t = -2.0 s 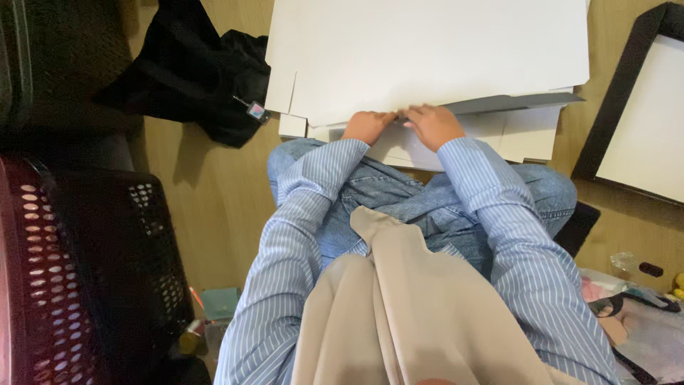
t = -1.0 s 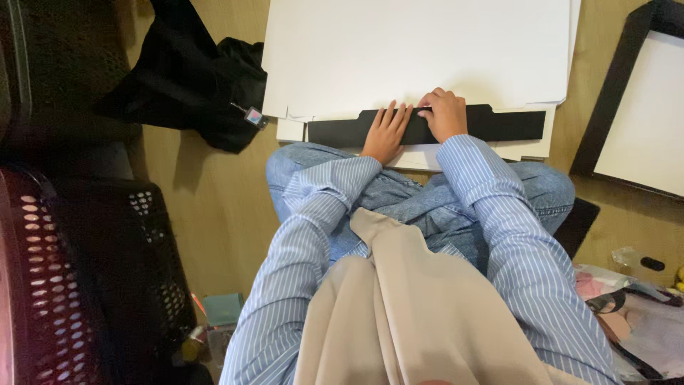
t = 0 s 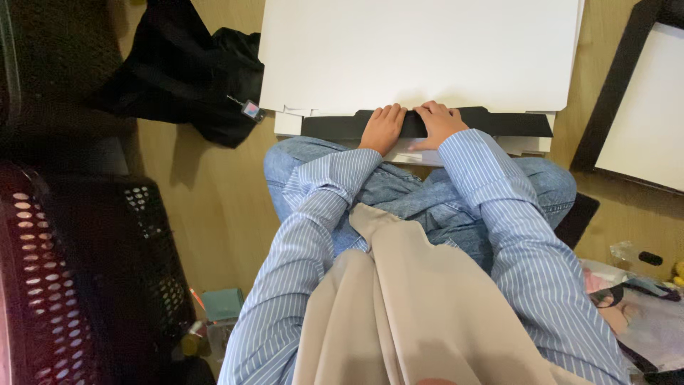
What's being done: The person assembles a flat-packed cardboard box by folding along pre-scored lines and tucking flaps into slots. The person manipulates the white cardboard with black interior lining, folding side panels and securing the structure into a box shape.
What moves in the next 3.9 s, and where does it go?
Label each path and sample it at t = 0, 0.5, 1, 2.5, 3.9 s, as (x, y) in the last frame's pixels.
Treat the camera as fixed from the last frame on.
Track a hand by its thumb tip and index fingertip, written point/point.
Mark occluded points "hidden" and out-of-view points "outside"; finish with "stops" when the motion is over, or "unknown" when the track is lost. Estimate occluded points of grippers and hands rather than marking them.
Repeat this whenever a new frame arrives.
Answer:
right hand: (415, 147)/(417, 110) (425, 127)/(417, 118) (432, 119)/(425, 115) (454, 121)/(444, 118) (466, 128)/(463, 115)

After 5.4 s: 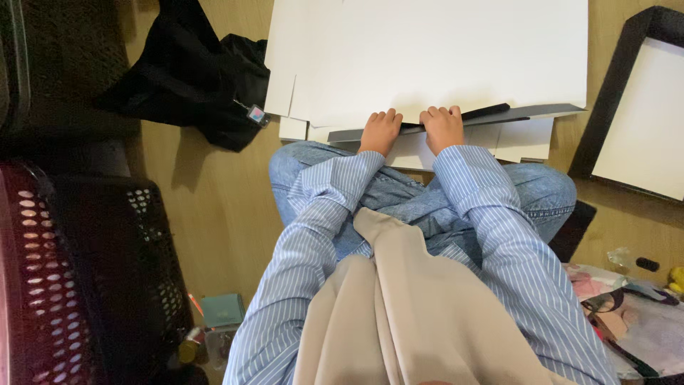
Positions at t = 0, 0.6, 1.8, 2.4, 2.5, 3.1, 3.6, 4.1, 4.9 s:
white and black cardboard box blank: (436, 53) (434, 54) (431, 51) (430, 59) (435, 62) (433, 98) (435, 110) (434, 118) (439, 126)
left hand: (393, 126)/(394, 122) (389, 133)/(397, 124) (356, 125)/(348, 124) (337, 140)/(346, 125) (336, 150)/(344, 123) (326, 172)/(330, 160) (322, 174)/(328, 168) (294, 172)/(246, 168) (341, 177)/(325, 173)
right hand: (432, 125)/(423, 124) (418, 130)/(411, 124) (498, 130)/(520, 136) (531, 139)/(516, 127) (530, 149)/(520, 131) (539, 169)/(547, 175) (552, 183)/(563, 192) (576, 202)/(599, 204) (608, 211)/(637, 205)

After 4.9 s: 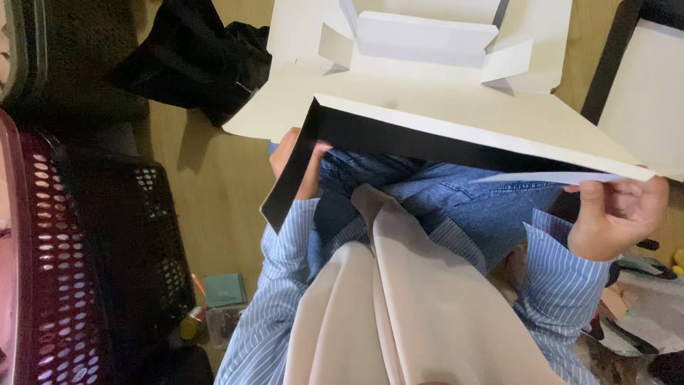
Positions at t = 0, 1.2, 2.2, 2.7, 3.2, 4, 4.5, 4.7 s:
white and black cardboard box blank: (427, 94) (434, 104) (406, 127) (401, 86) (414, 10) stops
left hand: (332, 142)/(318, 140) (323, 158)/(313, 149) (238, 157)/(223, 141) (257, 105)/(260, 84) (302, 20)/outside (398, 17)/outside (399, 21)/outside (398, 23)/outside
right hand: (588, 181)/(616, 174) (554, 172)/(558, 170) (599, 145)/(608, 134) (560, 88)/(567, 63) (520, 43)/(532, 14) (445, 20)/outside (440, 4)/outside outside

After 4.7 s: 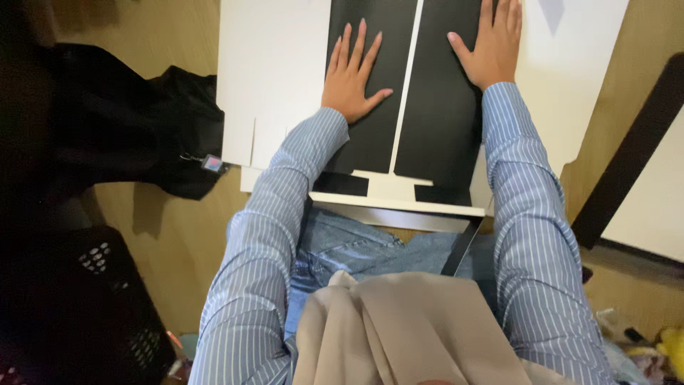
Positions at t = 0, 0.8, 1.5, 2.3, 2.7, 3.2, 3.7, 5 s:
white and black cardboard box blank: (408, 80) (401, 89) (402, 79) (402, 89) (402, 88) (401, 90) (401, 92) (406, 53)
left hand: (393, 92)/(379, 35) (380, 58)/(356, 14) (387, 18)/outside (368, 168)/(392, 136) (363, 180)/(386, 157) (351, 134)/(344, 98) (319, 85)/(339, 94) (374, 129)/(390, 100)
right hand: (450, 36)/outside (426, 150)/(418, 118) (421, 174)/(405, 149) (423, 180)/(406, 157) (423, 180)/(406, 157) (431, 169)/(420, 142) (452, 137)/(456, 100) (400, 157)/(398, 106)

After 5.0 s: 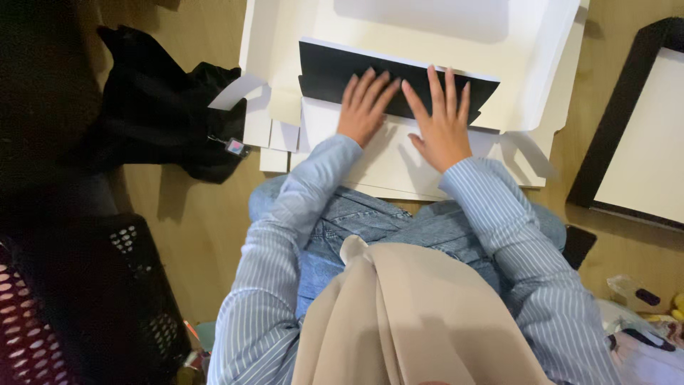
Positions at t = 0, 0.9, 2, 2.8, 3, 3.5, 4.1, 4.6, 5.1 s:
white and black cardboard box blank: (411, 37) (408, 54) (407, 80) (409, 90) stops
left hand: (382, 116)/(397, 84) (376, 116)/(393, 70) (372, 139)/(380, 119) (336, 142)/(341, 120) (329, 151)/(337, 129) (338, 151)/(351, 129) (343, 153)/(361, 132) (352, 152)/(368, 133) (367, 153)/(379, 134)
right hand: (408, 139)/(405, 86) (411, 121)/(406, 76) (435, 140)/(433, 124) (458, 150)/(456, 131) (460, 158)/(458, 145) (455, 156)/(451, 138) (438, 151)/(432, 133) (431, 151)/(422, 133) (419, 155)/(413, 135)

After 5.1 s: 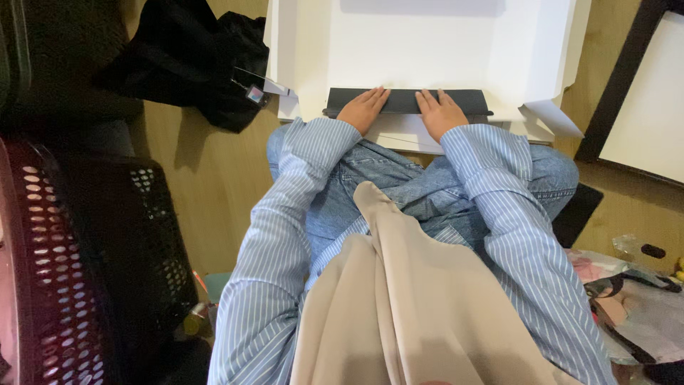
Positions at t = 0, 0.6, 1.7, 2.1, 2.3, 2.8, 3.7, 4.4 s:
left hand: (373, 111)/(387, 91) (392, 117)/(401, 98) (401, 125)/(401, 91) (401, 125)/(399, 99) (401, 122)/(400, 102) (398, 115)/(398, 106) stops
right hand: (426, 115)/(422, 94) (413, 121)/(406, 101) (408, 127)/(409, 96) (408, 125)/(408, 102) (408, 121)/(407, 104) (419, 114)/(412, 103) (442, 114)/(440, 109) (461, 116)/(458, 111)

